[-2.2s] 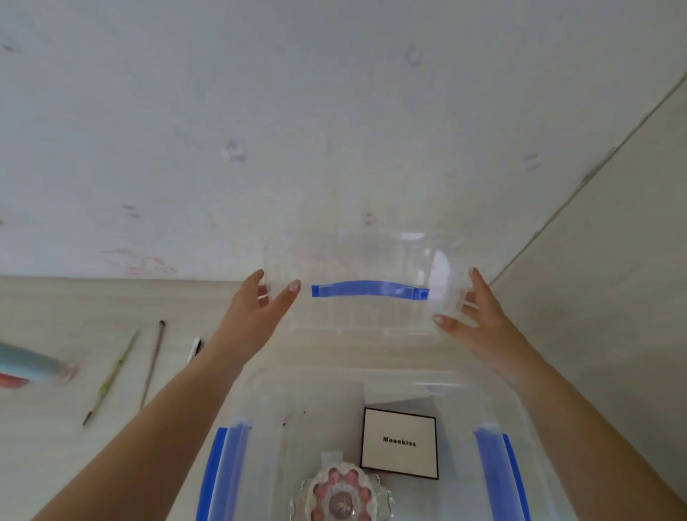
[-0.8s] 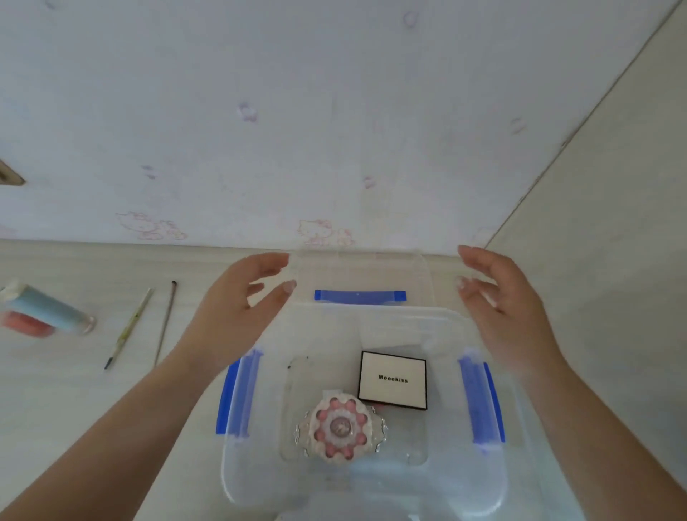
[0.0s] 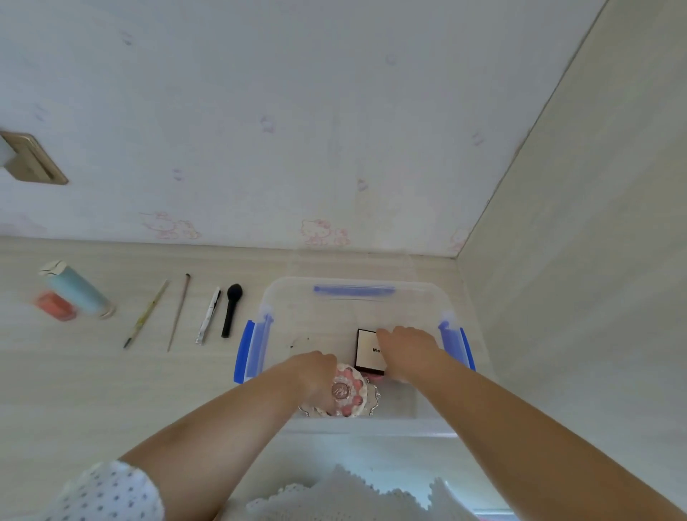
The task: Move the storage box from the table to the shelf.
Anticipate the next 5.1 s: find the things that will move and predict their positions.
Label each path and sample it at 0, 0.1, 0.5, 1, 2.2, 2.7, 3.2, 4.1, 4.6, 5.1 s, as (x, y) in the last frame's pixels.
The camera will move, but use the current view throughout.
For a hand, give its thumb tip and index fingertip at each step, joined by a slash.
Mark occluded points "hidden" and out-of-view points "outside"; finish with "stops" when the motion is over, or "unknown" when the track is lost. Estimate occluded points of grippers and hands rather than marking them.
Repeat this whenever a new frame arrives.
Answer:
round pink and white cake-shaped compact: (342, 391) (344, 393) (347, 393) (345, 366) (13, 405) (33, 400) (44, 380) (36, 377) (22, 381) (22, 381)
cream and black Mooekiss palette: (376, 351) (374, 353) (376, 359) (381, 357) (87, 377) (80, 397) (87, 388) (75, 391) stops
left hand: (337, 411)/(330, 370) (337, 405)/(330, 369) (340, 401)/(337, 365) (340, 374)/(340, 339) outside outside/(2, 393) (10, 390)/(15, 369) (13, 377)/(3, 342) (105, 337)/(118, 313) (350, 323)/(353, 303)
right hand: (387, 364)/(387, 339) (387, 366)/(388, 339) (373, 381)/(388, 338) (385, 350)/(393, 335) (84, 379)/(99, 373) (74, 405)/(93, 397) (78, 389)/(100, 391) (87, 368)/(120, 386) (159, 337)/(150, 325) (397, 315)/(389, 301)

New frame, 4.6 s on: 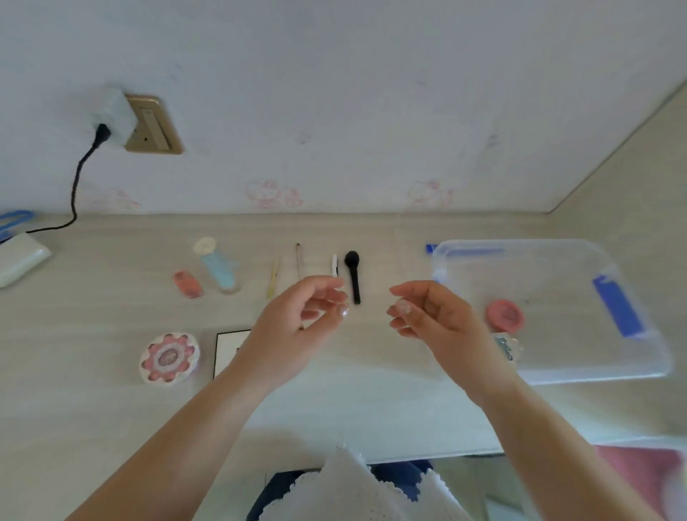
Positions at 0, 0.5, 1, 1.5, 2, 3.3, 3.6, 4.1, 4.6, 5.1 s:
ornate silver and blue makeup case: (509, 348) (509, 348) (485, 369) (488, 358) (501, 314) (294, 368) (302, 358) (309, 356) stops
round pink blush compact: (505, 316) (505, 316) (503, 338) (500, 329) (535, 277) (351, 356) (358, 351) (356, 346) stops
left hand: (346, 309)/(351, 286) (535, 281)/(533, 262) (481, 375)/(460, 337) (487, 365)/(469, 327) (504, 319)/(481, 305) (302, 368)/(292, 368) (304, 364)/(294, 359) (332, 381)/(296, 330) (327, 375)/(296, 342) (319, 354)/(284, 319)
right hand: (394, 307)/(388, 295) (572, 271)/(561, 258) (504, 324)/(490, 320) (500, 318)/(485, 303) (538, 276)/(528, 264) (352, 356)/(356, 335) (362, 353)/(362, 335) (353, 350)/(360, 327) (356, 352)/(364, 330) (357, 344)/(363, 309)

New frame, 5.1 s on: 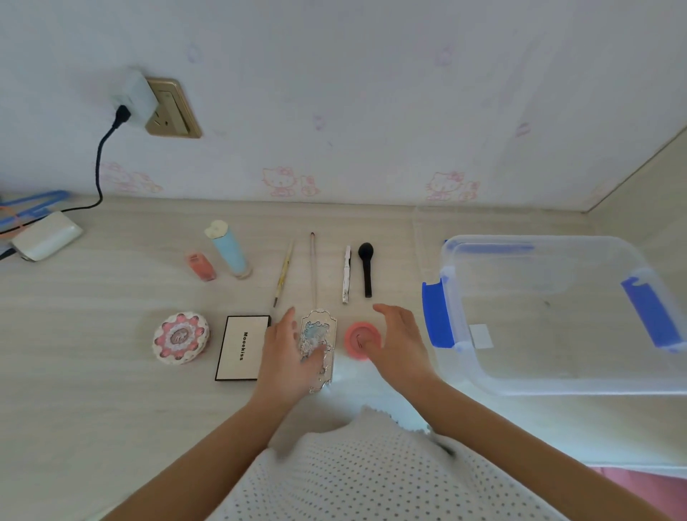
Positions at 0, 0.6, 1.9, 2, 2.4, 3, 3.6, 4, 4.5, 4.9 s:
clear box lid with blue handle: (489, 247) (489, 247) (498, 239) (506, 236) (529, 215) (584, 194) (584, 283) (576, 303) (546, 304) (553, 305)
clear storage box with blue latches: (553, 314) (553, 314) (553, 314) (553, 314) (553, 314) (553, 314) (553, 314) (553, 314) (553, 314) (556, 334)
ornate silver and blue makeup case: (317, 346) (334, 355) stops
left hand: (326, 345)/(294, 307) (408, 218)/(392, 198) (459, 206)/(423, 215) (479, 192)/(431, 212) (496, 168)/(449, 189) (449, 173)/(443, 177) (467, 296)/(466, 286) (465, 319)/(481, 302) (477, 314)/(403, 293) (477, 316)/(444, 292)
right hand: (365, 338)/(374, 303) (504, 220)/(520, 182) (565, 229)/(565, 227) (566, 229)/(571, 229) (600, 213)/(597, 213) outside outside outside/(680, 305) (646, 321)/(642, 304) (651, 322)/(652, 304)

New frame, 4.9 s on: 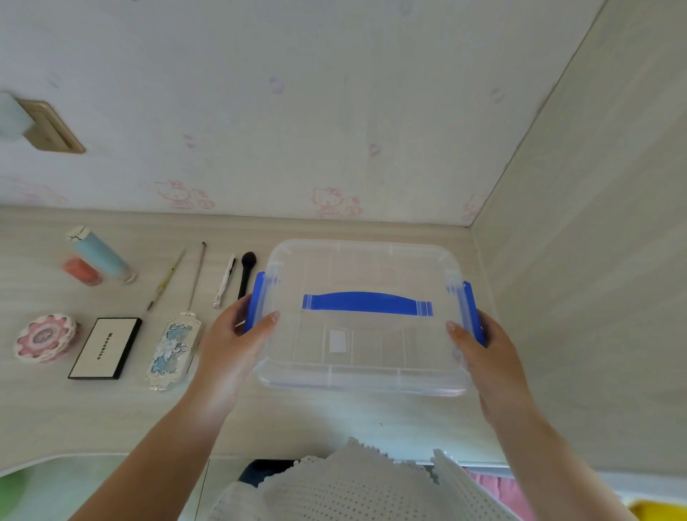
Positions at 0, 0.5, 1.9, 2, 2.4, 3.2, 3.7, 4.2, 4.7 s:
clear box lid with blue handle: (367, 306) (366, 306) (352, 214) (343, 155) hidden hidden hidden hidden hidden
clear storage box with blue latches: (365, 333) (364, 332) (351, 286) (340, 259) hidden hidden hidden hidden hidden
left hand: (275, 314)/(267, 293) (277, 308)/(280, 295) (206, 251)/(244, 222) (173, 206)/(214, 192) unknown
right hand: (448, 322)/(458, 307) (454, 318)/(450, 329) (441, 306)/(441, 248) (436, 276)/(460, 194) unknown

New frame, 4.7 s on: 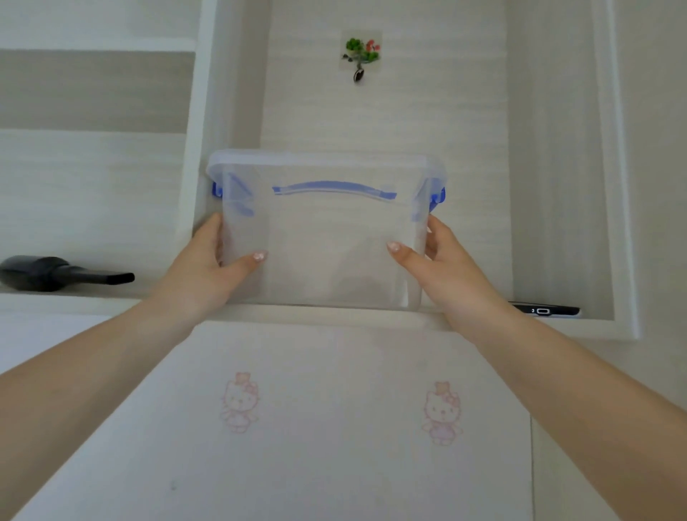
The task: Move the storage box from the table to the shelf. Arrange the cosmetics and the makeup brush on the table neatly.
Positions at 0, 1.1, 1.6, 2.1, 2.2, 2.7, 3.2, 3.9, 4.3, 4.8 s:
left hand: (274, 254)/(255, 219) outside outside outside unknown
right hand: (383, 238)/(401, 215) outside/(27, 478) outside outside unknown

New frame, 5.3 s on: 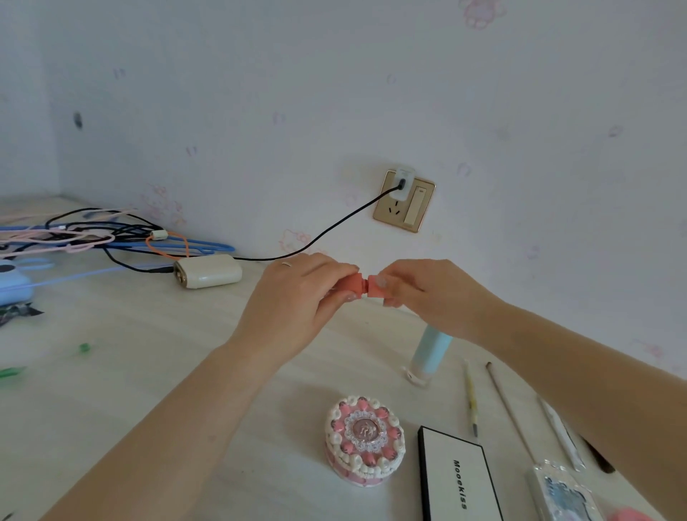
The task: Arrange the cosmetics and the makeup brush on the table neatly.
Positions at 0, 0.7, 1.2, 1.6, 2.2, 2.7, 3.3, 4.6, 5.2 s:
small coral lip gloss bottle: (350, 285) (323, 285) (317, 334) stops
coral lip gloss cap with applicator: (376, 286) (368, 311) (347, 345) (344, 348) (348, 346) stops
light blue pump bottle: (428, 356) (428, 356) (428, 356) (428, 356) (428, 356) (430, 348) (441, 342) (404, 332) (417, 335)
light blue bottle cap with gold top: (449, 313) (449, 313) (449, 313) (449, 313) (449, 313) (448, 311) (479, 304) (440, 364) (443, 362)
left hand: (353, 290)/(352, 273) (327, 291)/(328, 281) (316, 343)/(322, 327) (322, 349)/(312, 309) (446, 367)/(422, 290) (441, 348)/(434, 342) (464, 351)/(443, 331) (419, 340)/(401, 325) (437, 359)/(394, 302)
right hand: (374, 274)/(373, 285) (362, 309)/(367, 310) (343, 352)/(346, 341) (346, 353)/(346, 332) (476, 337)/(490, 313) (433, 325)/(438, 308) (448, 319)/(465, 305) (427, 366)/(430, 324) (501, 368)/(497, 333)

